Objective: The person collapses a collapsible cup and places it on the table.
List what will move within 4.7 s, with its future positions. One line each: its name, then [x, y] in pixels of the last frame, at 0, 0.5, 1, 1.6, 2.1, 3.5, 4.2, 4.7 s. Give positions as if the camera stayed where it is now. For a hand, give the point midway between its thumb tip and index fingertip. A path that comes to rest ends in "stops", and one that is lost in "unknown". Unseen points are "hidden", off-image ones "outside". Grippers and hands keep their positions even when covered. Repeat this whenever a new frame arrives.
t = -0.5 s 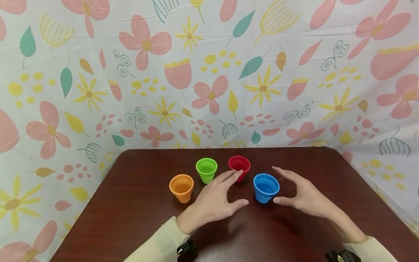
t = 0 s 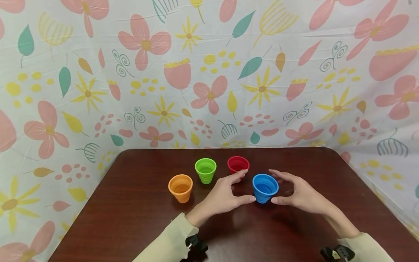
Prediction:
blue collapsible cup: [264, 188] [264, 188] [264, 187] [260, 189] [260, 190] [246, 192] [237, 192] [233, 192]
left hand: [259, 183] [263, 184] [263, 184] [263, 184] [261, 185] [247, 187] [238, 186] [234, 185]
right hand: [276, 185] [275, 184] [274, 184] [271, 186] [270, 187] [257, 189] [249, 188] [244, 187]

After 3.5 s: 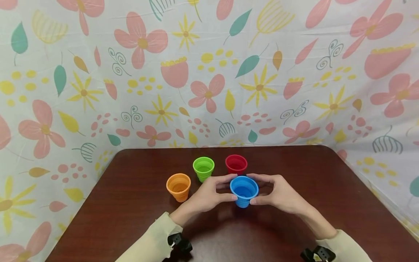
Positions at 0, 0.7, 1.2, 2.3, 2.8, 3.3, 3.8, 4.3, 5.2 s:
blue collapsible cup: [244, 191] [235, 190] [231, 190] [226, 194] [227, 195] [228, 196] [228, 193] [227, 191] [226, 184]
left hand: [245, 185] [236, 185] [232, 184] [227, 185] [227, 185] [228, 184] [227, 182] [225, 180] [225, 178]
right hand: [255, 187] [246, 186] [242, 185] [239, 187] [241, 186] [242, 185] [243, 182] stops

